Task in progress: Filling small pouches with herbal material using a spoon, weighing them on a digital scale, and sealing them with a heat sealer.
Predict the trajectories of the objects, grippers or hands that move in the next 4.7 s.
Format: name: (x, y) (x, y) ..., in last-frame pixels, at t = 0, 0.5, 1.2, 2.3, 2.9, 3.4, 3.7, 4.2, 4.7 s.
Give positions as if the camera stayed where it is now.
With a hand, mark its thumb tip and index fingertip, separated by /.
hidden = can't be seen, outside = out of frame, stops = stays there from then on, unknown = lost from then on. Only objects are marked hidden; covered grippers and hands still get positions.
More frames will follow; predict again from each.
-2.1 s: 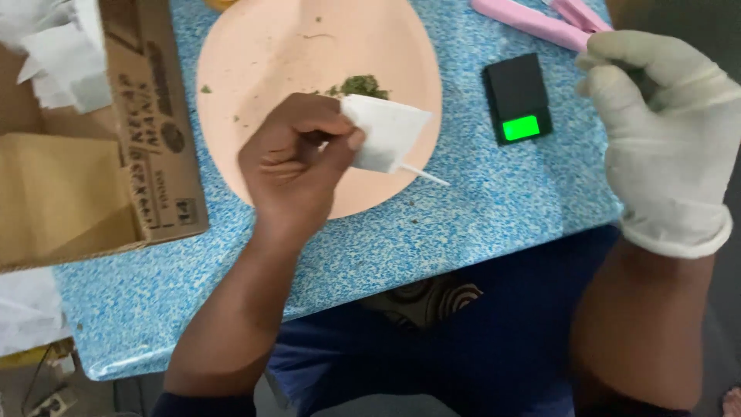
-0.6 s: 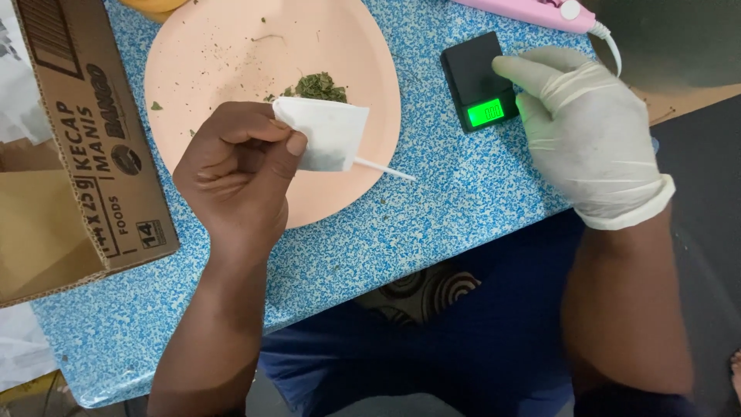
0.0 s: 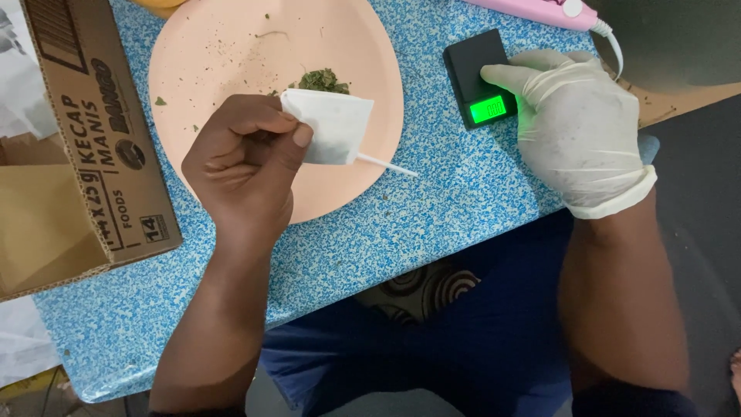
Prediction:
white herb pouch: (329, 126) (331, 127) (333, 128) (339, 132) (357, 149) (351, 149) (355, 140) (366, 138) (420, 89)
left hand: (302, 126)/(287, 125) (304, 127)/(289, 127) (305, 128)/(290, 128) (312, 133)/(296, 130) (327, 147)/(311, 146) (328, 144)/(308, 144) (336, 150)/(315, 146) (348, 159)/(332, 150) (337, 150)/(334, 143)
right hand: (531, 108)/(487, 71) (531, 96)/(489, 70) (544, 85)/(517, 69) (544, 100)/(518, 90) (374, 178)/(364, 142) (370, 178)/(365, 150) (382, 167)/(380, 145) (389, 156)/(386, 133) (437, 127)/(439, 87)

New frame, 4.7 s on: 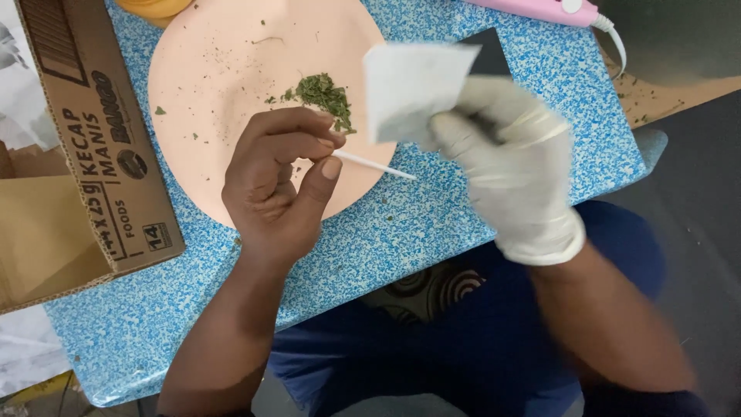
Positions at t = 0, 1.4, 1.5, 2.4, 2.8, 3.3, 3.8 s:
white herb pouch: (415, 91) (479, 54) stops
left hand: (330, 156)/(327, 150) (336, 154)/(335, 151) (336, 155)/(334, 152) (341, 158)/(338, 152) (343, 159)/(339, 152) stops
right hand: (433, 129)/(433, 89) (538, 51)/(535, 28) (549, 39)/(538, 16) (583, 22)/outside (533, 59)/(539, 28) (538, 52)/(538, 5) (547, 47)/(543, 2)

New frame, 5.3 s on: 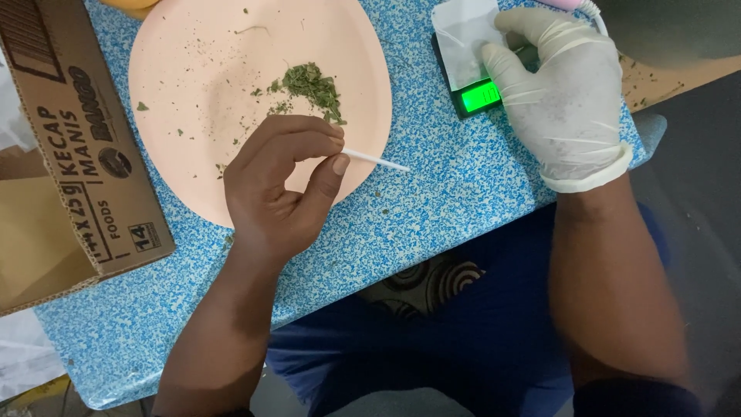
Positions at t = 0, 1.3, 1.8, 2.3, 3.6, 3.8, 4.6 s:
white herb pouch: (468, 42) (456, 49) (459, 47) (466, 45) (457, 53) (456, 54) (451, 57)
black digital pocket scale: (472, 67) (458, 76) (459, 77) (458, 77) (457, 80) stops
right hand: (489, 45)/(492, 20) (472, 69)/(479, 29) (474, 68)/(485, 25) (483, 62)/(488, 23) (486, 61)/(487, 29) (485, 63)/(485, 32) (479, 63)/(478, 37)

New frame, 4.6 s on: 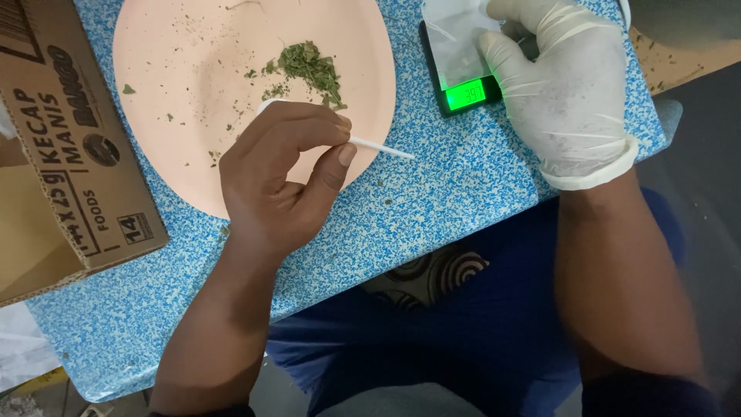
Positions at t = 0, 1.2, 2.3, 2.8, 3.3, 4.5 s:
small white plastic spoon: (353, 140) (353, 139) (349, 136) (336, 130) stops
left hand: (347, 145)/(346, 135) (347, 144)/(345, 133) (342, 144)/(340, 131) (309, 124)/(306, 118) (295, 117)/(288, 110) (301, 122)/(297, 115)
right hand: (489, 40)/(488, 10) (488, 36)/(486, 7) (487, 29)/(485, 4) (522, 12)/outside (529, 3)/outside (486, 39)/outside

